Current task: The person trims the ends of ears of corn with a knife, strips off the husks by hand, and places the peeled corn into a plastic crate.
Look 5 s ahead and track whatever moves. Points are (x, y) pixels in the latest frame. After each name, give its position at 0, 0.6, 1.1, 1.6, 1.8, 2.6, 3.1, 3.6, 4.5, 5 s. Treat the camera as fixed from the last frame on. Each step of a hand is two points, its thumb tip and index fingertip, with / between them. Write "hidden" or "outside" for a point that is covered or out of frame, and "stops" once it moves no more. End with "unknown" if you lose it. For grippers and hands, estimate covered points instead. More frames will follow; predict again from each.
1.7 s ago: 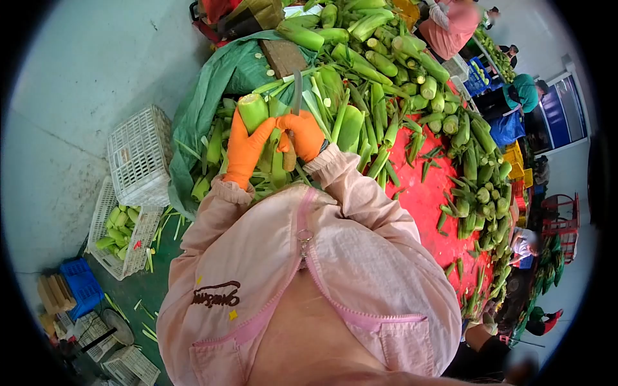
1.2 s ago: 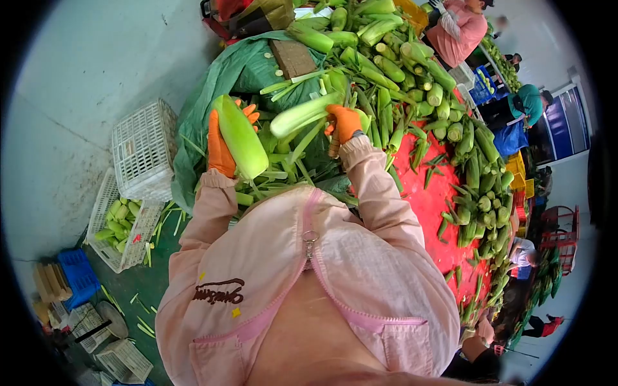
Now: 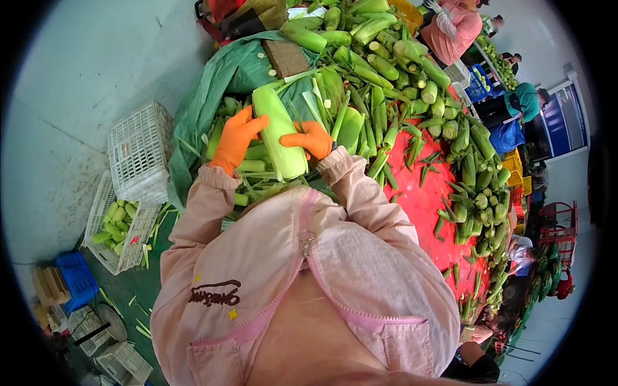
curved knife with wooden handle: (302, 133) (303, 136) (304, 149) (310, 139) (310, 141) (274, 129) (278, 121) (332, 123) (301, 110) (345, 109)
ear of corn: (279, 132) (279, 132) (273, 138) (275, 141) (274, 143) (250, 137) (243, 136) (207, 127) (275, 108) (310, 110)
left hand: (262, 118)/(267, 106) (259, 119)/(262, 109) (272, 118)/(270, 110) (262, 123)/(276, 123) (256, 124)/(279, 125) (256, 138)/(247, 122) (247, 124)/(247, 111) (169, 124)/(189, 111) (280, 130)/(254, 76) (291, 150)/(291, 127)
right hand: (283, 140)/(279, 138) (281, 143)/(278, 139) (285, 142)/(290, 141) (291, 142)/(292, 143) (291, 141)/(292, 142) (258, 136)/(264, 129) (257, 127)/(263, 137) (324, 104)/(321, 112) (277, 96)/(276, 92) (344, 85)/(319, 86)

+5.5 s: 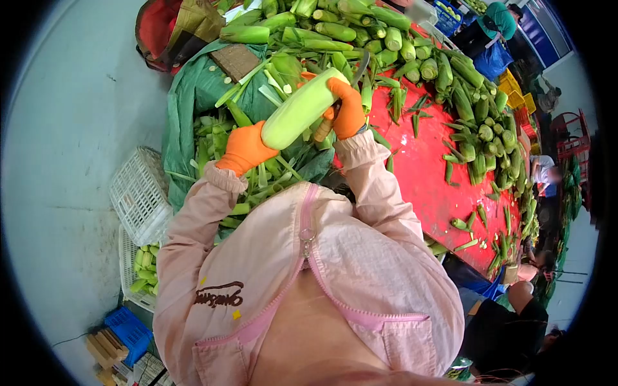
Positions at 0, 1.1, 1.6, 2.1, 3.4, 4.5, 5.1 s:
curved knife with wooden handle: (345, 96) (342, 127) (406, 227) (438, 291) (475, 160) (391, 106) (312, 68)
ear of corn: (304, 108) (323, 123) (347, 134) (429, 271) hidden hidden hidden
ear of corn: hidden hidden hidden hidden (470, 147) (377, 74) (279, 94)
left hand: (279, 146)/(270, 131) (309, 166)/(304, 162) (354, 228)/(361, 225) (284, 120)/(272, 118) (295, 146)/(295, 138) (396, 72)/(384, 48) (300, 108)/(269, 76)
right hand: (331, 82)/(310, 77) (348, 88)/(319, 92) (375, 95)/(382, 85) (450, 278)/(441, 281) (470, 154)/(475, 154) (379, 111)/(378, 80) (297, 79)/(304, 92)

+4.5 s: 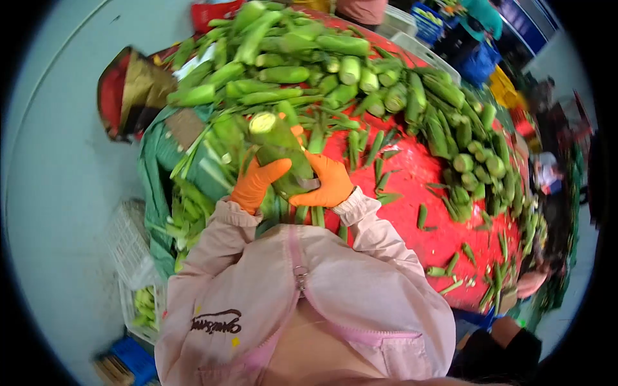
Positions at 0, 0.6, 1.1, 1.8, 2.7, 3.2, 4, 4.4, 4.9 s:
curved knife with wooden handle: (311, 183) (200, 174) (178, 200) (189, 195) (142, 209) (155, 214) (146, 215) (152, 207) (206, 170)
ear of corn: (281, 154) (183, 199) (164, 219) (143, 223) (144, 244) (139, 230) (146, 246) (148, 237) (142, 236)
left hand: (288, 160)/(284, 121) (205, 207)/(178, 176) (178, 221)/(162, 197) (112, 231)/(121, 216) (133, 236)/(135, 215) (137, 225)/(131, 207) (133, 245)/(138, 212) (132, 232)/(136, 207) (126, 230)/(128, 214)
right hand: (295, 193)/(296, 152) (188, 189)/(200, 197) (168, 196)/(174, 213) (181, 178)/(178, 190) (143, 223)/(149, 222) (146, 212)/(150, 214) (141, 232)/(148, 223) (144, 212)/(151, 216) (191, 154)/(190, 161)

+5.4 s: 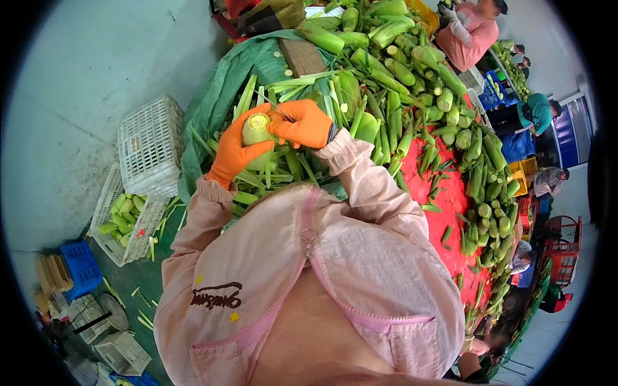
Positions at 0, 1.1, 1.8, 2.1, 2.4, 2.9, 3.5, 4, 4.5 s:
curved knife with wooden handle: (281, 115) (326, 111) (313, 119) (314, 144) (373, 151) (432, 206) (388, 356) (413, 251) (433, 251)
ear of corn: (258, 138) (243, 141) (259, 143) (271, 122) (323, 131) (429, 200) (412, 345) (414, 340) hidden
left hand: (270, 143)/(263, 105) (223, 122)/(240, 94) (237, 118)/(263, 96) (224, 89)/(267, 74) (339, 128)/(332, 98) (427, 218)/(446, 191) (417, 248)/(427, 248) (398, 217)/(409, 213) (401, 204)/(411, 194)
right hand: (269, 127)/(275, 132) (302, 105)/(298, 109) (292, 113)/(289, 124) (294, 151)/(284, 145) (353, 143)/(353, 127) (425, 204)/(429, 197) (391, 348)/(393, 359) (416, 247)/(407, 240) (438, 239)/(430, 232)

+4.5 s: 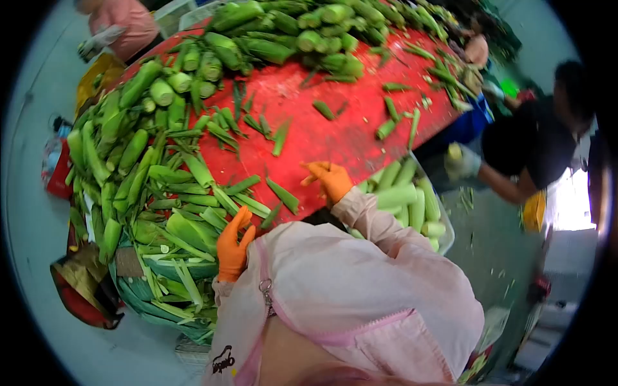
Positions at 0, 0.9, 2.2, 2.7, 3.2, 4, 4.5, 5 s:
curved knife with wooden handle: (326, 172) (312, 32) (202, 153) (209, 204) (225, 209) (197, 238) (171, 268) (172, 273)
ear of corn: hidden (304, 35) (189, 184) (199, 228) (206, 238) (192, 256) (174, 285) (172, 299)
left hand: (252, 229)/(243, 209) (208, 231)/(201, 220) (207, 180)/(173, 165) (217, 227)/(179, 211) (228, 242)/(201, 219) (209, 252)/(172, 246) (177, 275)/(166, 262) (156, 301)/(150, 277)
right hand: (310, 166)/(301, 168) (303, 30)/(307, 35) (195, 167)/(199, 165) (205, 217)/(213, 223) (217, 225)/(223, 236) (193, 247)/(207, 246) (159, 278)/(177, 280) (161, 286)/(172, 287)

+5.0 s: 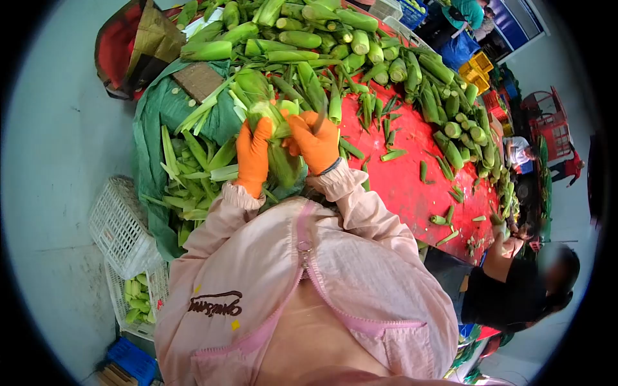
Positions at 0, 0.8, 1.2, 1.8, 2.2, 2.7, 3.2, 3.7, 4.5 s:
curved knife with wooden handle: (318, 125) (267, 141) (202, 137) (214, 139) (206, 137) (199, 148) (221, 142) (194, 138) (202, 142)
ear of corn: (272, 137) (150, 153) (159, 175) (186, 167) (186, 174) (193, 165) (192, 165) (183, 165) (173, 156)
left hand: (266, 119)/(271, 104) (107, 157)/(120, 142) (128, 153)/(142, 141) (164, 152)/(173, 135) (147, 152)/(162, 134) (161, 138)/(160, 126) (173, 150)/(182, 137) (177, 153)/(163, 138) (147, 148)/(169, 123)
right hand: (291, 118)/(288, 131) (248, 119)/(247, 138) (179, 155)/(191, 137) (198, 138)/(199, 143) (181, 145)/(184, 150) (196, 159)/(209, 153) (206, 154)/(217, 156) (188, 149)/(202, 150) (184, 151)/(180, 149)

